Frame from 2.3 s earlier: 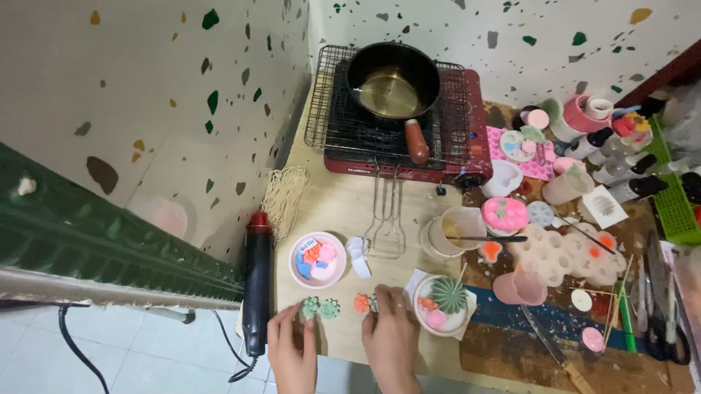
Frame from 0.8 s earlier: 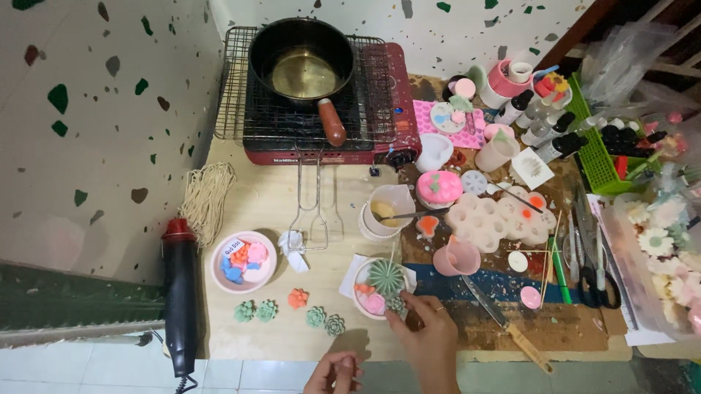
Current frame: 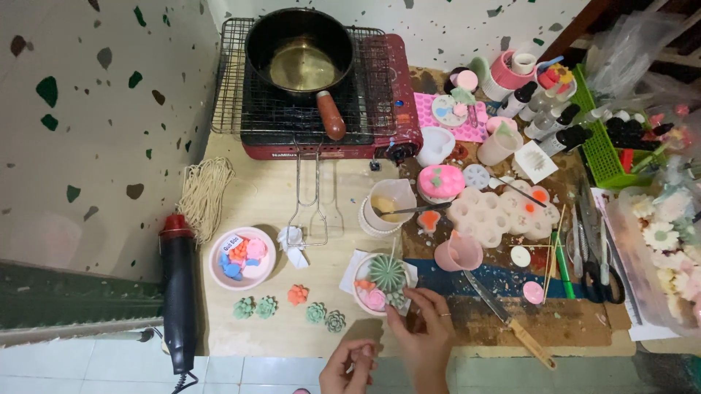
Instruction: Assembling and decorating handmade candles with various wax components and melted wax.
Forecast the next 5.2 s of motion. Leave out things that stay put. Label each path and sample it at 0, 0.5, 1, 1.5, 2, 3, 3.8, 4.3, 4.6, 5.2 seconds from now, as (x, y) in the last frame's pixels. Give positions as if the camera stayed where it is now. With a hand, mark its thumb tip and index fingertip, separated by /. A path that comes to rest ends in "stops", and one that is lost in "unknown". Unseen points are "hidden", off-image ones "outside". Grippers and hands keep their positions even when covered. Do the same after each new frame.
small grey-green wax succulent: (396, 299) (394, 297) (430, 299) (432, 306) (424, 304) stops
clear plastic pipette: hidden hidden hidden hidden hidden hidden hidden (595, 242) (570, 225) (411, 201)
left hand: (367, 350)/(370, 345) (353, 362)/(356, 356) (338, 364)/(341, 359) (337, 354)/(325, 334) (329, 314)/(309, 298) (380, 316)/(340, 273) (370, 304)/(336, 270) (328, 280)/(322, 272) (378, 305)/(341, 274) (379, 319)/(344, 270)
right hand: (391, 308)/(406, 291) (389, 306)/(404, 291) (417, 308)/(435, 295) (425, 311)/(441, 301) (458, 321)/(465, 311) (508, 334)/(505, 334) (606, 283)/(598, 285) (570, 260)/(577, 261) (585, 265)/(579, 263) (440, 205)/(441, 198)

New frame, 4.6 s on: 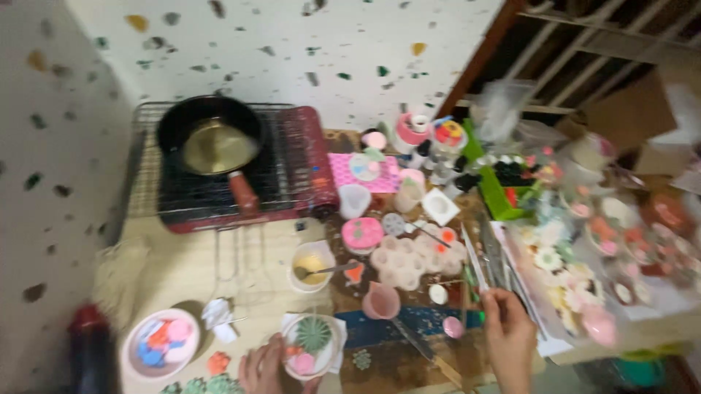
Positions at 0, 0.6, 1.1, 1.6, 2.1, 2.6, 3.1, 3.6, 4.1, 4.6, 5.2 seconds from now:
clear plastic pipette: (473, 260) (325, 264) (313, 271) (314, 270) (313, 269) (337, 252) (373, 319) (366, 358) (364, 369) (367, 359) (366, 368)
left hand: (317, 367)/(275, 342) (322, 381)/(280, 336) stops
right hand: (489, 295)/(486, 293) (350, 264)/(351, 258) (321, 254)/(326, 252) (317, 256)/(326, 253) (318, 254)/(326, 248) (367, 255)/(372, 250) (420, 325)/(423, 313) (396, 365)/(399, 356) (391, 373)/(397, 367) (395, 366)/(399, 361) (392, 374)/(397, 369)

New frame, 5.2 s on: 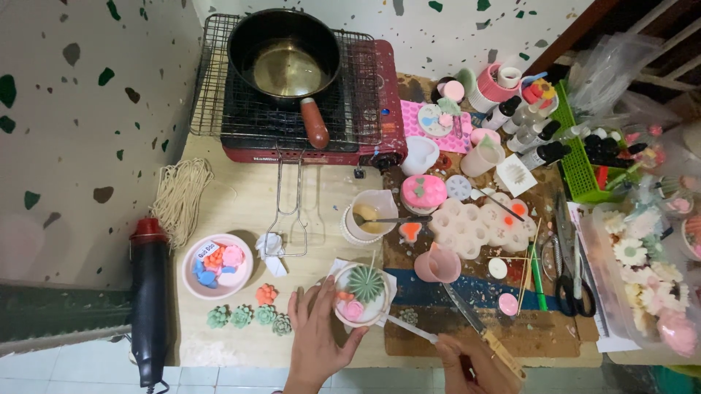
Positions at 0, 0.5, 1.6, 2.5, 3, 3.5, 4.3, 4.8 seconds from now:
clear plastic pipette: (414, 329) (423, 328) (448, 137) (324, 62) (358, 63) (393, 197) (426, 326) (422, 327)
left hand: (365, 329)/(331, 286) (367, 328)/(333, 283) (369, 325)/(334, 280) (346, 288)/(344, 285) (366, 321)/(335, 287) stops
right hand: (443, 341)/(448, 337) (454, 346)/(459, 340) (518, 162)/(513, 177) (336, 50)/(347, 52) (394, 65)/(397, 65) unknown

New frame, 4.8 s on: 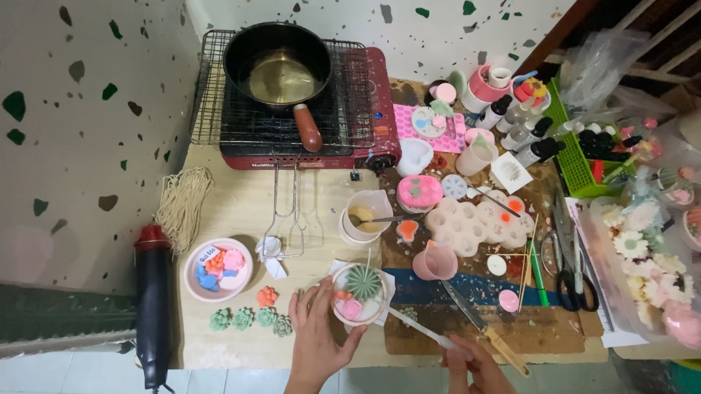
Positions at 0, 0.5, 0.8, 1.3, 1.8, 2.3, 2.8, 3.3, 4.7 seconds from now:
clear plastic pipette: (424, 329) (424, 328) (423, 329) (423, 331) (421, 332) (422, 335) (418, 335) (425, 327) (400, 232)
right hand: (453, 350)/(458, 338) (454, 353)/(459, 340) (452, 353)/(456, 341) (452, 354)/(457, 343) (449, 356)/(453, 344) (451, 358)/(456, 345) (443, 357)/(449, 345) (457, 352)/(463, 346) (427, 247)/(433, 243)

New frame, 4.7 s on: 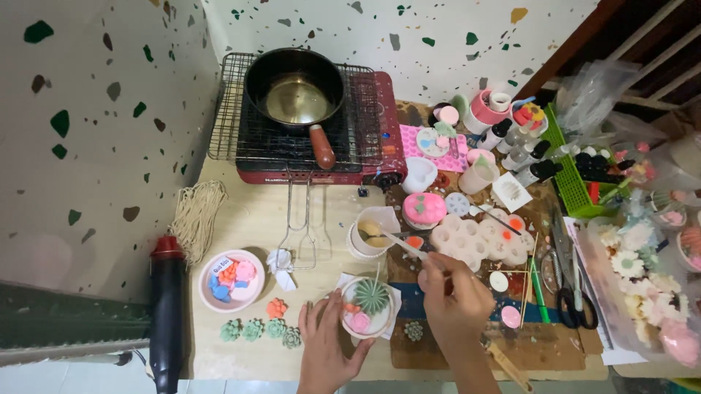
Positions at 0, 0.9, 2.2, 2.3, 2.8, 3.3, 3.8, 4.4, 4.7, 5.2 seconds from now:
small grey-green wax succulent: (413, 329) (413, 329) (385, 327) (382, 326) (379, 323) (377, 320) stops
clear plastic pipette: (407, 246) (595, 285) hidden hidden hidden hidden hidden hidden hidden hidden
right hand: (434, 261)/(439, 257) (602, 321)/(611, 321) (385, 339)/(391, 315) (384, 338)/(387, 316) (383, 337)/(382, 315) (386, 332)/(380, 311) (380, 332)/(383, 312) (377, 329)/(387, 312) stops

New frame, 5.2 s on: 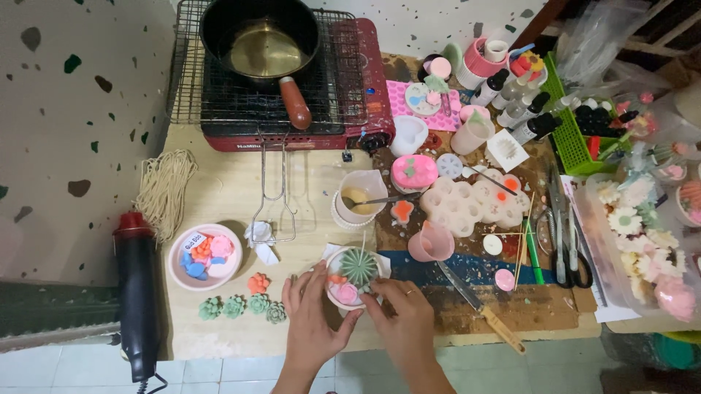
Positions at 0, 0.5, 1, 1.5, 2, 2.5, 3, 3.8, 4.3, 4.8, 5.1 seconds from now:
translucent plastic cup of yellowish wax: (363, 194) (363, 194) (363, 194) (363, 194) (363, 194) (363, 194) (363, 194) (363, 194) (363, 194) (363, 194) (368, 212)
right hand: (364, 297)/(374, 288) (362, 295)/(372, 285) (367, 297)/(378, 280) (364, 298)/(373, 281) (365, 299)/(377, 278) (365, 297)/(375, 283) (365, 296)/(376, 284) (394, 344)/(401, 329) unknown

